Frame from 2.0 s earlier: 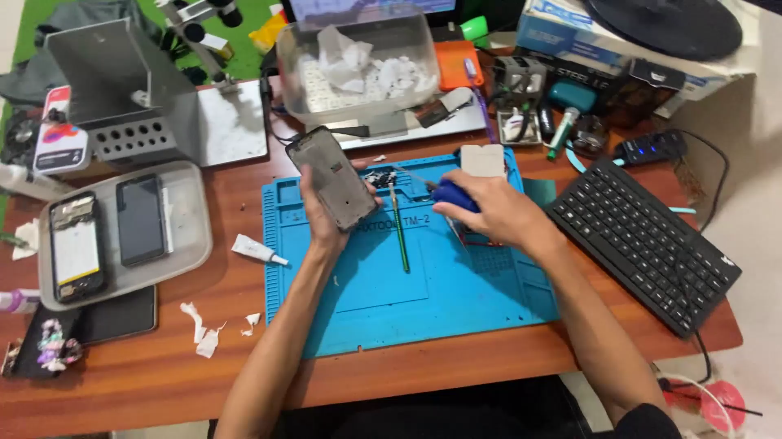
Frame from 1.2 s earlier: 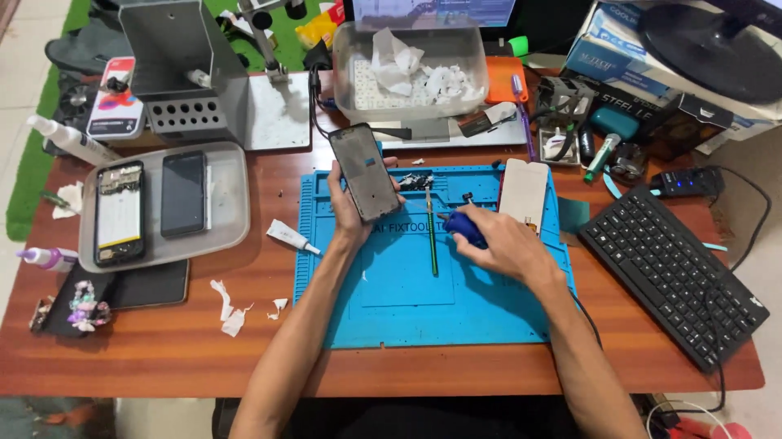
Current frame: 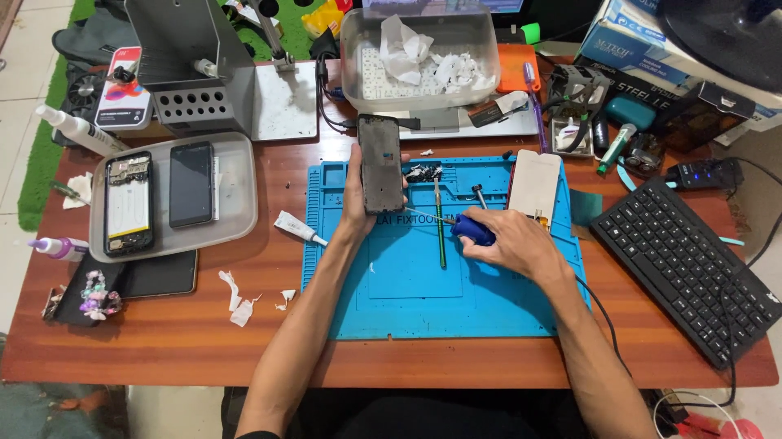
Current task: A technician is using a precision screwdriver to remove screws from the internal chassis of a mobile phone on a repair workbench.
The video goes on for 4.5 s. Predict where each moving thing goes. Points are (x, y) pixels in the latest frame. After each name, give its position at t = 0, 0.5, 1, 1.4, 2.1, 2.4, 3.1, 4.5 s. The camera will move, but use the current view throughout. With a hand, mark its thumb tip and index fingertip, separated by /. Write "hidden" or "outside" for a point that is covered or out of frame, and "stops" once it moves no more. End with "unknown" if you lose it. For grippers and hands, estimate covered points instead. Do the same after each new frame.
left hand: (355, 146)/(400, 141) (345, 145)/(395, 141) (352, 143)/(404, 144) (351, 145)/(402, 144) (346, 143)/(401, 144) (345, 142)/(406, 149) (350, 143)/(411, 153) (339, 151)/(403, 146)

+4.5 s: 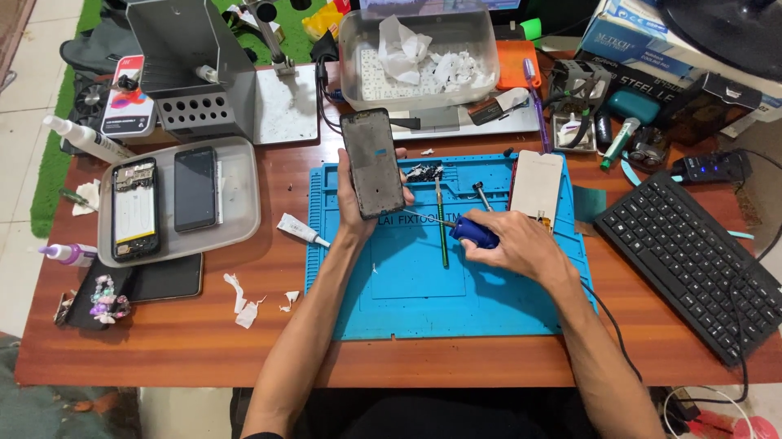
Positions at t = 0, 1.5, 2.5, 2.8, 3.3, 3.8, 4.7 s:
blue corded rotary tool: (485, 237) (461, 247) (464, 244) (458, 247) (462, 245) (477, 226) (481, 229)
left hand: (339, 153)/(402, 146) (332, 160)/(397, 148) (330, 161)/(388, 144) (330, 160)/(390, 144) (335, 160)/(394, 141) (365, 150)/(403, 151) (392, 161)/(367, 122)
right hand: (463, 244)/(462, 227) (441, 253)/(440, 238) (444, 249)/(445, 232) (437, 253)/(437, 237) (443, 250)/(444, 236) (456, 230)/(466, 208) (460, 230)/(469, 219)

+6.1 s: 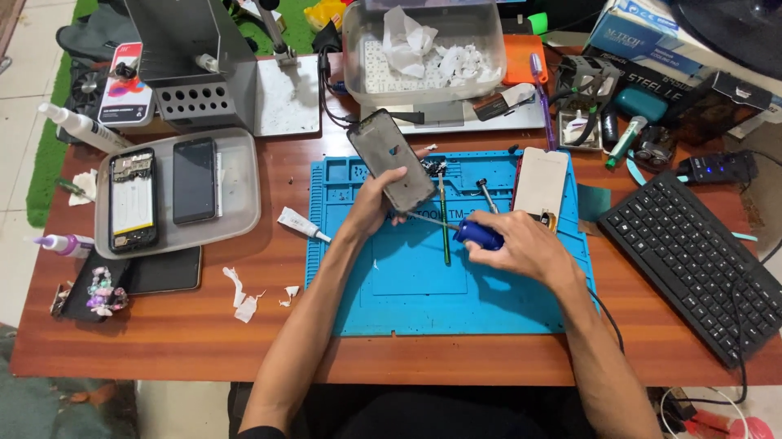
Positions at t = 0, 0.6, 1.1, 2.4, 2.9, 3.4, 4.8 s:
gray phone chassis: (390, 161) (400, 176) (412, 182) (404, 177) (410, 180) (396, 170) (384, 156)
blue corded rotary tool: (490, 239) (479, 246) (468, 252) (461, 252) (462, 244) (468, 235) (487, 224)
left hand: (407, 164)/(419, 159) (372, 148)/(436, 154) (389, 153)/(447, 169) (377, 153)/(438, 159) (385, 148)/(445, 156) (391, 163)/(411, 145) (394, 161)/(385, 135)
right hand: (465, 247)/(464, 230) (454, 253)/(454, 235) (445, 258)/(447, 245) (439, 258)/(444, 246) (438, 248)/(445, 233) (446, 238)/(454, 215) (471, 224)/(480, 214)

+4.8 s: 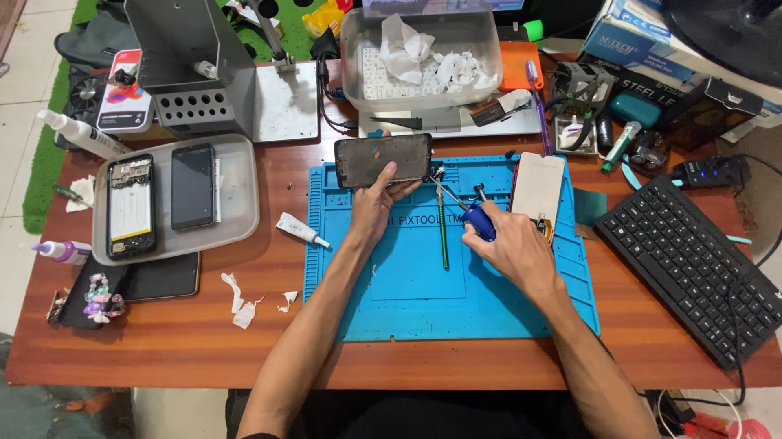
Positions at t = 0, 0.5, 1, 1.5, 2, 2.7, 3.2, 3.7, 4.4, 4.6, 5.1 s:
gray phone chassis: (382, 161) (384, 160) (385, 161) (385, 162) (389, 163) (386, 161) (392, 170) (404, 182) (398, 180) (398, 179) (389, 176)
blue corded rotary tool: (485, 228) (486, 229) (484, 231) (482, 232) (480, 234) (502, 212) (547, 191) (586, 203) (596, 200) (594, 199) (589, 214)
left hand: (393, 166)/(383, 140) (393, 167)/(385, 141) (394, 164)/(389, 147) (396, 169)/(391, 150) (397, 168)/(392, 149) (392, 163)/(400, 146) (403, 170)/(410, 149) (415, 177)/(431, 156) (406, 180)/(425, 154) (404, 180)/(422, 153) (397, 178)/(405, 144)
right hand: (469, 228)/(479, 218) (468, 229)/(477, 222) (460, 232)/(470, 223) (456, 234)/(466, 219) (455, 234)/(464, 222) (478, 214)/(495, 198) (524, 188)/(547, 175) (575, 183)/(598, 185) (585, 190)/(612, 183) (581, 191)/(614, 185) (526, 172)/(528, 187)

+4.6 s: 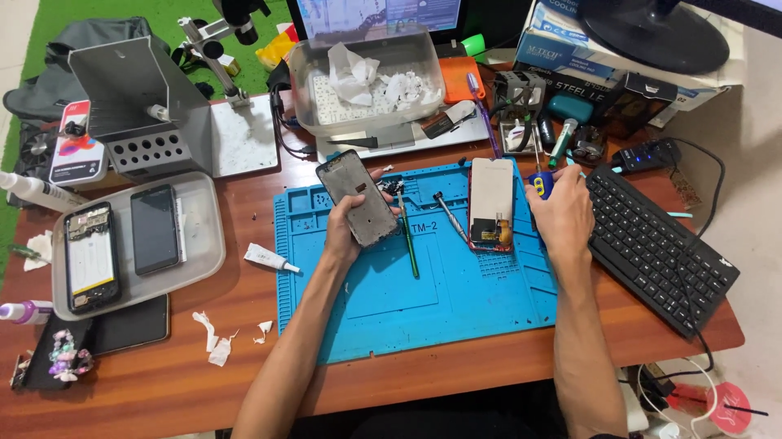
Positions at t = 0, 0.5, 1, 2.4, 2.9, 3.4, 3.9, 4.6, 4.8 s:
gray phone chassis: (358, 198) (350, 196) stops
green-handled precision tool: (408, 235) (408, 235) (409, 248) (409, 251) (408, 250) (408, 254) (405, 257) (408, 252) (408, 251)
left hand: (364, 198)/(379, 171) (357, 197)/(362, 164) (347, 193)/(354, 162) (347, 191)/(364, 188) (347, 192)/(363, 188) (342, 190)/(362, 186) (338, 189)/(363, 183) (346, 190)/(363, 186) (350, 193)/(366, 191)
right hand: (530, 189)/(558, 179) (475, 177)/(479, 191) (401, 224)/(399, 216) (387, 232)/(389, 229) (387, 232)/(388, 229) (384, 231)/(386, 232) (384, 236)/(382, 233) (387, 229)/(387, 231) (388, 226)/(388, 230)

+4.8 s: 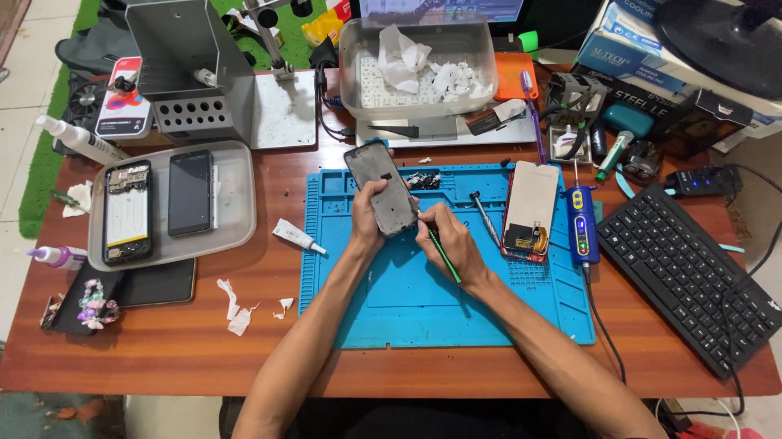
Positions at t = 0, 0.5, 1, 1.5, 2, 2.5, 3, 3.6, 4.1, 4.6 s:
left hand: (386, 181)/(402, 181) (389, 168)/(388, 163) (382, 175)/(398, 169) (385, 172)/(392, 165) (382, 172)/(396, 169) (388, 178)/(388, 177) (389, 171)/(389, 170) (385, 172)/(389, 168) (388, 175)/(383, 172) (389, 172)/(389, 168)

